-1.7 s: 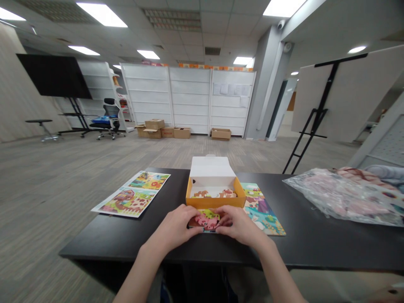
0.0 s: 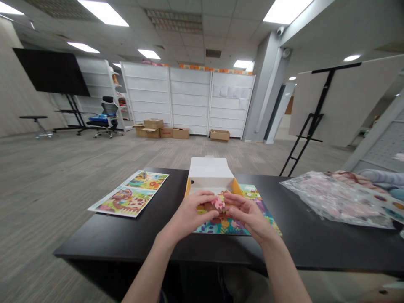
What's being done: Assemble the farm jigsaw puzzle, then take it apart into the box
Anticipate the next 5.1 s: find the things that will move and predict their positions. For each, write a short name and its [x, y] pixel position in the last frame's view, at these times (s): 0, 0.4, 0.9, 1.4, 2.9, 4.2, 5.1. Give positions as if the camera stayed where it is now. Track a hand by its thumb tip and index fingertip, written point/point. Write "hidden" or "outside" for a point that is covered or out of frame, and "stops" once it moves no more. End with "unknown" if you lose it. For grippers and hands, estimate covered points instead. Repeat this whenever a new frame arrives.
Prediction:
pink pig puzzle section: [218, 204] [202, 182] [202, 192] stops
lime green puzzle piece: hidden [251, 203] [251, 203] [248, 206] [231, 187] hidden hidden
left hand: [216, 211]/[219, 202] [203, 187]/[202, 182] [201, 200]/[199, 202] [201, 197]/[204, 193] [230, 223]/[226, 223] [227, 222]/[227, 221] [221, 223]/[219, 215]
right hand: [229, 210]/[224, 196] [268, 194]/[269, 190] [244, 216]/[246, 218] [244, 216]/[247, 217] [243, 200]/[238, 192] [232, 223]/[230, 213] [231, 220]/[229, 214]

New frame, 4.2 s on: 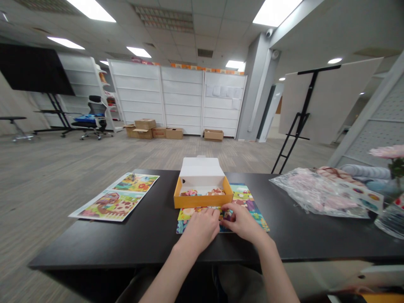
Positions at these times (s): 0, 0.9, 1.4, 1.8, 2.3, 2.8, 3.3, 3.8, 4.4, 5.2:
brown and teal puzzle section: [221, 216] [214, 216] [214, 215] [215, 214] [208, 197] [187, 190] [187, 195] stops
brown and green puzzle section: hidden hidden hidden hidden hidden hidden [207, 212] [203, 214] [204, 221] [203, 221]
yellow-green and peach puzzle section: hidden hidden hidden hidden hidden [188, 213] [187, 213] [188, 214] [190, 221] [190, 224]
left hand: [216, 221]/[217, 220] [211, 223]/[209, 215] [212, 222]/[209, 213] [212, 220]/[212, 212] [200, 202]/[201, 199] [186, 190]/[186, 190] [180, 210]/[178, 215] [183, 220]/[183, 212] [186, 228]/[189, 221] [193, 236]/[193, 221]
right hand: [222, 222]/[220, 212] [221, 219]/[220, 213] [220, 217]/[221, 214] [220, 218]/[221, 212] [220, 215]/[219, 202] [204, 221]/[206, 215] [205, 223]/[209, 219] [207, 225]/[209, 223] [213, 229]/[213, 228] [213, 226]/[213, 225]

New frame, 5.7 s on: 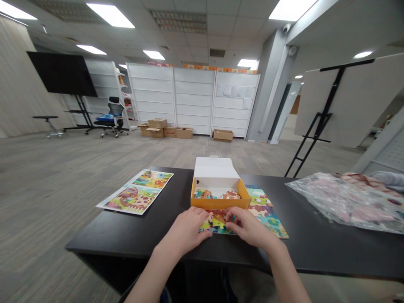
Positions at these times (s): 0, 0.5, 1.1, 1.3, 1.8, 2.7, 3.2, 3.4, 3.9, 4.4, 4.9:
brown and green puzzle section: [218, 221] [219, 221] [216, 202] [206, 188] [205, 194] [205, 194] [205, 194] hidden hidden hidden hidden
yellow-green and peach puzzle section: [206, 224] [205, 223] [205, 221] [205, 221] [208, 220] [204, 223] [204, 222] [204, 204] [200, 188] [207, 195] hidden
left hand: [210, 233]/[209, 220] [217, 231]/[217, 218] [208, 206]/[209, 199] [206, 191]/[205, 186] [213, 219]/[213, 217] [206, 231]/[209, 221] [206, 234]/[208, 215] [206, 214]/[206, 199] [203, 190]/[201, 184] [206, 204]/[204, 202] [204, 199]/[202, 199]
right hand: [228, 224]/[227, 223] [228, 226]/[227, 223] [235, 209]/[232, 205] [222, 219]/[223, 220] [221, 225]/[220, 228] [214, 230]/[212, 226] [216, 226]/[215, 222] [228, 218]/[224, 217] [274, 197]/[272, 199] [261, 215]/[259, 211] [260, 214]/[256, 212]

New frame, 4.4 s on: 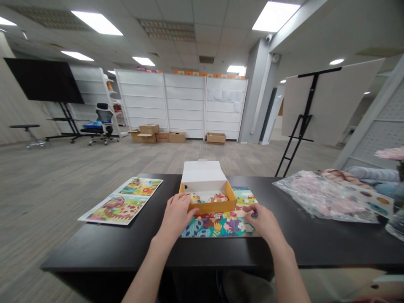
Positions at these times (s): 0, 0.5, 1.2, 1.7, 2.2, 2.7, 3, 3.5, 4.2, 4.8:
brown spotted cow puzzle section: [246, 202] [243, 203] [235, 217] [236, 217] [234, 218] [228, 216] [228, 213] [190, 195] stops
red barn door puzzle section: hidden [204, 212] [204, 221] hidden hidden hidden hidden [204, 222] stops
red and purple barn puzzle section: hidden hidden [192, 223] [184, 225] stops
left hand: [194, 209]/[192, 207] [192, 204]/[190, 204] [193, 204]/[192, 199] [229, 231]/[227, 220] [227, 229]/[227, 221] [233, 228]/[226, 210] [229, 222]/[228, 217] [192, 193]/[191, 192] [219, 231]/[216, 224] [218, 229]/[216, 223]
right hand: [248, 215]/[247, 212] [248, 215]/[244, 213] [243, 217]/[243, 215] [243, 220]/[242, 215] [241, 217]/[239, 215] [232, 218]/[231, 208] [229, 217]/[229, 207] [228, 223]/[230, 219] [228, 226]/[230, 226] [230, 223]/[230, 225]

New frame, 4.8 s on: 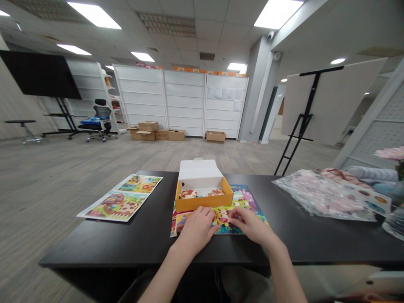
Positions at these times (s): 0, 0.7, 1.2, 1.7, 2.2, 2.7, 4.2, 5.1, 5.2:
cream and yellow cow puzzle section: [223, 216] [225, 211] [200, 187] [190, 193] [190, 193] [190, 193] hidden hidden hidden
red and yellow puzzle section: [214, 216] [214, 216] [214, 216] [215, 217] [210, 218] [210, 219] [183, 188] [187, 194] [187, 194]
left hand: [218, 226]/[216, 220] [225, 222]/[225, 213] [200, 196]/[202, 192] [209, 215]/[212, 211] [206, 227]/[208, 217] [207, 230]/[208, 217] [189, 193]/[189, 192] [185, 235]/[185, 223] [184, 235]/[184, 223]
right hand: [230, 220]/[230, 222] [231, 215]/[230, 215] [234, 208]/[232, 200] [224, 223]/[223, 224] [218, 229]/[219, 225] [217, 226]/[220, 224] [227, 207]/[227, 206] [202, 234]/[201, 229] [202, 234]/[202, 230]

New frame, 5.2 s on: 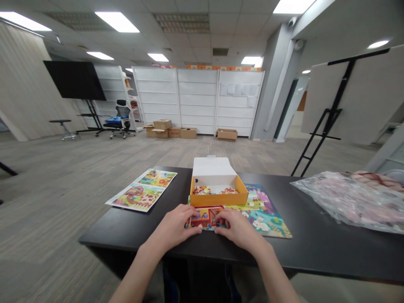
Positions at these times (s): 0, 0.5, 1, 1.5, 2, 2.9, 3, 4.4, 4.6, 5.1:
red barn door puzzle section: [215, 216] [214, 217] [214, 216] [208, 213] [209, 209] [214, 190] stops
left hand: [199, 230]/[198, 218] [204, 229]/[206, 215] [200, 229]/[202, 217] [208, 223]/[207, 214] [207, 213]/[209, 208] [191, 216]/[188, 214] [188, 215]/[187, 214] [196, 217]/[196, 215] [196, 221]/[196, 215] [196, 224]/[195, 217]
right hand: [216, 231]/[215, 226] [216, 225]/[217, 224] [215, 223]/[216, 223] [210, 218]/[213, 219] [212, 209]/[212, 211] [203, 221]/[207, 222] [198, 227]/[204, 225] [199, 222]/[199, 225] [200, 225]/[199, 229] [200, 228]/[194, 216]

